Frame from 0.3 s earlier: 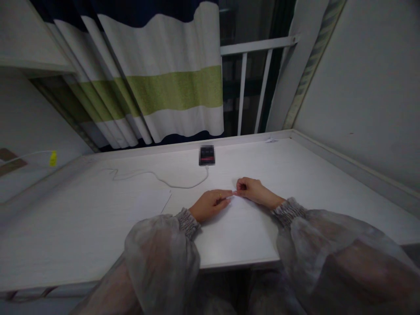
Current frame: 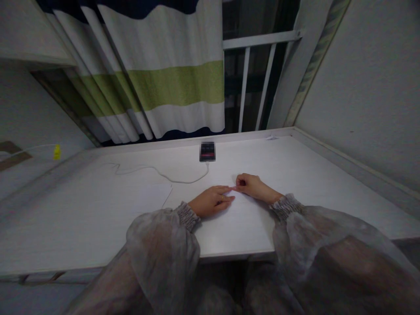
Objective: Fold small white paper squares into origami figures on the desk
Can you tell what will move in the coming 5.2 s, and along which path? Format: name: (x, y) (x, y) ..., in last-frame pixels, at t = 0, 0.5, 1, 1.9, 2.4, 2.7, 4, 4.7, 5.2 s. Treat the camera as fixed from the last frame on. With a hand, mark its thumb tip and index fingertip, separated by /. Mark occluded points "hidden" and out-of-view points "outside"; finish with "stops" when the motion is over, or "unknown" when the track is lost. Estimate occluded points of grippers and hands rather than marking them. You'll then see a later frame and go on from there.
left hand: (230, 204)/(236, 200) (231, 208)/(235, 202) (230, 207)/(235, 202) (229, 192)/(231, 188) (230, 196)/(227, 190) (230, 196)/(228, 189) (229, 194)/(227, 194) (225, 195)/(229, 198) (227, 197)/(231, 198)
right hand: (233, 188)/(238, 189) (234, 188)/(239, 189) (236, 185)/(239, 187) (236, 193)/(236, 187) (235, 192)/(233, 188) (236, 193)/(233, 188) (234, 193)/(234, 195) (236, 195)/(234, 199) (239, 197)/(233, 201)

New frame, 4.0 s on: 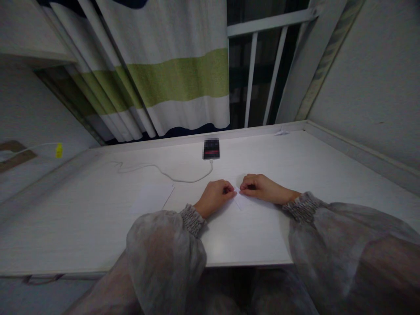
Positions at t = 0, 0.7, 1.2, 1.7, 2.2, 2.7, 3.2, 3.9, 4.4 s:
left hand: (235, 194)/(233, 193) (232, 194)/(235, 198) (233, 197)/(238, 198) (231, 200)/(235, 197) (232, 202)/(232, 201) (233, 204)/(234, 202) (232, 203)/(234, 199) (233, 200)/(233, 202) (236, 199)/(235, 199)
right hand: (241, 192)/(241, 194) (244, 194)/(241, 199) (247, 197)/(240, 201) (248, 196)/(243, 201) (248, 198)/(238, 200) (242, 203)/(244, 203) (248, 203)/(242, 202) (247, 198)/(242, 200) (253, 197)/(244, 202)

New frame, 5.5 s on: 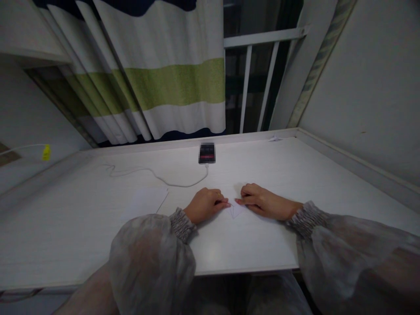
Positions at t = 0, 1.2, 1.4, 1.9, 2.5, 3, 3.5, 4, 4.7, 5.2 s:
small folded white origami paper: (234, 208) (235, 199) (235, 200) (230, 189) (230, 192) (235, 197) (226, 181) (228, 181) (226, 178) (225, 178)
left hand: (230, 205)/(227, 206) (232, 202)/(229, 202) (232, 201)/(227, 201) (230, 190)/(224, 193) (227, 184)/(225, 189) (236, 201)/(233, 199) (226, 188)/(220, 188) (226, 189)/(218, 190) (230, 184)/(223, 181) (223, 178)/(217, 172)
right hand: (242, 204)/(237, 206) (232, 192)/(233, 196) (230, 190)/(231, 184) (232, 183)/(233, 179) (232, 188)/(233, 181) (233, 187)/(234, 180) (229, 186)/(236, 176) (222, 195)/(228, 177) (232, 184)/(230, 172) (231, 184)/(230, 172)

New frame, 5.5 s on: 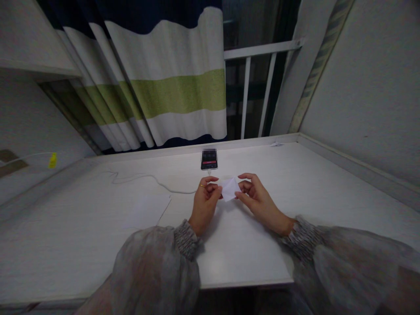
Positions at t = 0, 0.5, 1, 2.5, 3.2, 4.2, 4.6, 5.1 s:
left hand: (223, 187)/(218, 181) (225, 191)/(220, 182) (226, 191)/(224, 186) (231, 196)/(228, 192) (230, 196)/(228, 191) (231, 195)/(226, 193) (231, 195)/(226, 192) (230, 197)/(229, 190)
right hand: (236, 194)/(238, 179) (237, 194)/(238, 186) (239, 193)/(238, 185) (237, 193)/(240, 196) (237, 193)/(242, 197) (238, 195)/(238, 191) (235, 198)/(235, 196) (235, 198)/(238, 196)

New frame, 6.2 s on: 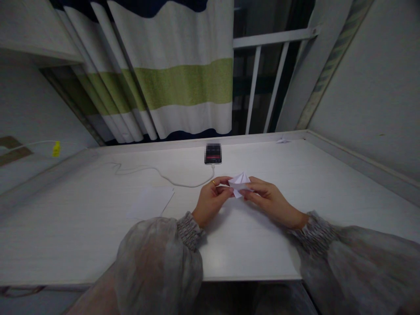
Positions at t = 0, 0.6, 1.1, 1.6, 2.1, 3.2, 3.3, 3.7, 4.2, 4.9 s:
small folded white origami paper: (240, 184) (242, 186) (244, 188) (244, 191) (244, 192) (238, 193) (238, 193) (235, 189) (234, 185) (236, 191)
left hand: (236, 190)/(233, 181) (239, 195)/(236, 183) (237, 191)/(237, 183) (239, 190)/(236, 185) (240, 192)/(237, 188) (242, 198)/(236, 180) (242, 197)/(237, 181) (237, 190)/(234, 183) (234, 187)/(227, 187) (239, 196)/(234, 184)
right hand: (242, 193)/(232, 191) (240, 196)/(234, 194) (239, 197)/(240, 197) (240, 201)/(239, 200) (241, 205)/(236, 202) (240, 207)/(245, 201) (240, 208)/(244, 201) (238, 204)/(239, 203) (242, 192)/(241, 192) (243, 192)/(243, 179)

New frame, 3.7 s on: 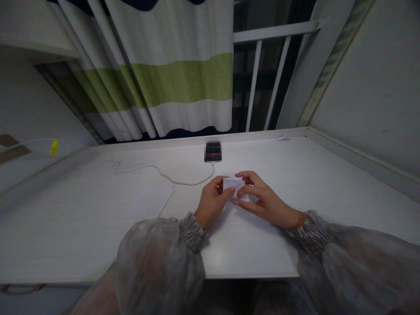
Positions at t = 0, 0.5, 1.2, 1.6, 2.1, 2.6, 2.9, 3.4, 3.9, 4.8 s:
small folded white origami paper: (235, 187) (233, 184) (235, 189) (236, 190) (240, 198) (239, 199) (238, 201) (240, 203) (236, 197) (238, 199)
left hand: (236, 188)/(233, 182) (234, 185)/(226, 186) (238, 195)/(234, 182) (240, 197)/(235, 187) (241, 199)/(239, 193) (243, 197)/(237, 196) (243, 197)/(238, 196) (245, 199)/(239, 201) (239, 195)/(235, 195) (242, 195)/(237, 195)
right hand: (237, 203)/(238, 202) (242, 190)/(240, 190) (242, 191)/(243, 178) (241, 185)/(241, 189) (240, 187)/(240, 193) (238, 188)/(237, 194) (239, 187)/(237, 192) (242, 183)/(242, 191) (244, 181)/(241, 186) (240, 187)/(239, 190)

